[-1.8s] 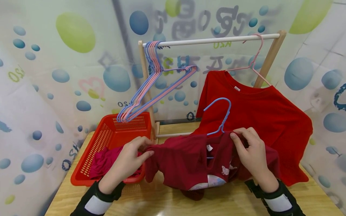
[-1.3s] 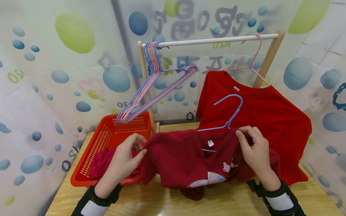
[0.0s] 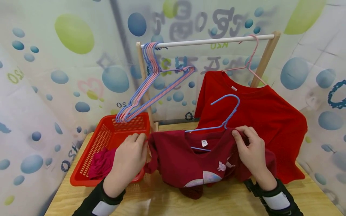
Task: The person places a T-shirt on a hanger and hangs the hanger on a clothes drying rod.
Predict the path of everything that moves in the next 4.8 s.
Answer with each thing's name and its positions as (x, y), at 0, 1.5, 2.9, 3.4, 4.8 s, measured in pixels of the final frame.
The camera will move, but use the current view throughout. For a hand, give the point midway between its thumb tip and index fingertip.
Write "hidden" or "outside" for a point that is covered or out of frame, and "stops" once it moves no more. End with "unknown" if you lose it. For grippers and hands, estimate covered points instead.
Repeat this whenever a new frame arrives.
maroon printed shirt: (199, 161) (194, 170) (196, 162) (199, 161) (200, 166)
blue hanger: (224, 125) (197, 129) (186, 121) (185, 120) (208, 124)
left hand: (154, 145) (167, 145) (161, 140) (159, 140) (167, 146)
right hand: (237, 132) (231, 138) (268, 136) (273, 140) (247, 139)

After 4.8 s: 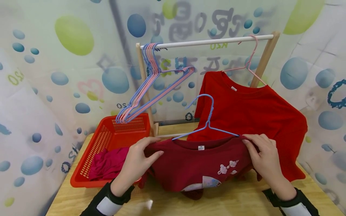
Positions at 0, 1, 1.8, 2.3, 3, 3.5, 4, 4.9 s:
maroon printed shirt: (200, 166) (207, 151) (198, 159) (196, 165) (197, 161) (198, 162) (200, 160) (200, 168)
blue hanger: (208, 125) (233, 107) (209, 119) (197, 126) (187, 122) (187, 123) (186, 122) (201, 130)
left hand: (167, 146) (162, 157) (157, 147) (168, 144) (160, 144) (160, 145) (159, 144) (169, 146)
right hand: (247, 139) (263, 131) (247, 134) (239, 137) (263, 137) (260, 140) (268, 142) (248, 150)

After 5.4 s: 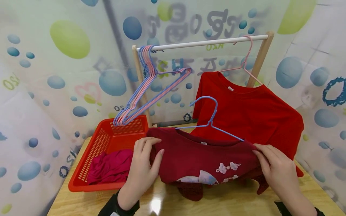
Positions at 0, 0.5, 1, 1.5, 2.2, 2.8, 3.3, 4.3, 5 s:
maroon printed shirt: (203, 161) (211, 148) (218, 133) (220, 121) (218, 117) (218, 120) stops
blue hanger: (210, 124) (225, 106) (236, 87) (243, 68) (233, 63) (225, 68) (223, 69) stops
left hand: (167, 146) (173, 144) (173, 140) (174, 140) (172, 139) (172, 139) (172, 139) (161, 136) (157, 135)
right hand: (258, 150) (267, 141) (270, 127) (272, 110) (261, 98) (255, 99) (251, 97) (172, 106) (147, 97)

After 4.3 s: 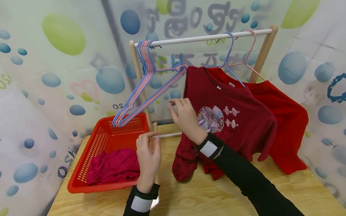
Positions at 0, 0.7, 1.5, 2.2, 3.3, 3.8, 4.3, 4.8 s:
blue hanger: hidden hidden (150, 87) (155, 90) (169, 97) (182, 118) (191, 141) (193, 140)
left hand: (162, 136) (158, 135) (157, 135) (162, 137) (159, 136) (152, 135) (152, 136) (148, 136)
right hand: (173, 105) (147, 95) (143, 94) (153, 85) (167, 92) (181, 120) (190, 141) (203, 149)

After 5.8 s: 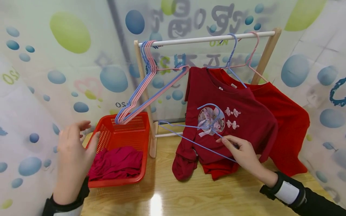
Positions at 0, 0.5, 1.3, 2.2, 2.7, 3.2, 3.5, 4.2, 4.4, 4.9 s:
blue hanger: (209, 136) (213, 137) (214, 138) (215, 138) (214, 139) (214, 139) (214, 139) (221, 134) (224, 133) (230, 130)
magenta shirt: (116, 163) (116, 163) (124, 164) (111, 160) (115, 163) (117, 164) (117, 164) hidden (125, 148) (158, 128)
left hand: (99, 129) (118, 155) (122, 166) (113, 143) (115, 154) (103, 172) (106, 167) (110, 138) (119, 125) (143, 99)
right hand: (224, 141) (232, 142) (233, 144) (234, 145) (233, 145) (233, 147) (234, 147) (241, 143) (243, 141) (250, 139)

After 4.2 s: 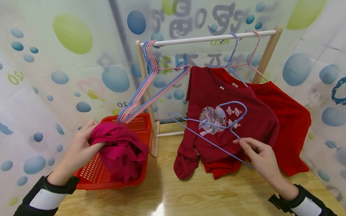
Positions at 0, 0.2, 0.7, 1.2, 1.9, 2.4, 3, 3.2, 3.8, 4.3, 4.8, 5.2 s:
blue hanger: (222, 133) (225, 132) (231, 129) (238, 129) (233, 133) (229, 137) (230, 137) (231, 138) (236, 136) (236, 135) (242, 140) (238, 145)
magenta shirt: (121, 150) (131, 142) (160, 127) (180, 129) (188, 152) (187, 159) (187, 160) (188, 160) (184, 156) (174, 154) (179, 155) (178, 156)
left hand: (112, 137) (121, 124) (145, 98) (172, 99) (179, 126) (174, 136) (181, 152) (179, 154) (172, 130) (166, 109) (167, 117) (167, 117)
right hand: (243, 142) (244, 140) (251, 138) (254, 138) (252, 142) (247, 145) (249, 146) (249, 147) (256, 145) (256, 145) (263, 150) (260, 156)

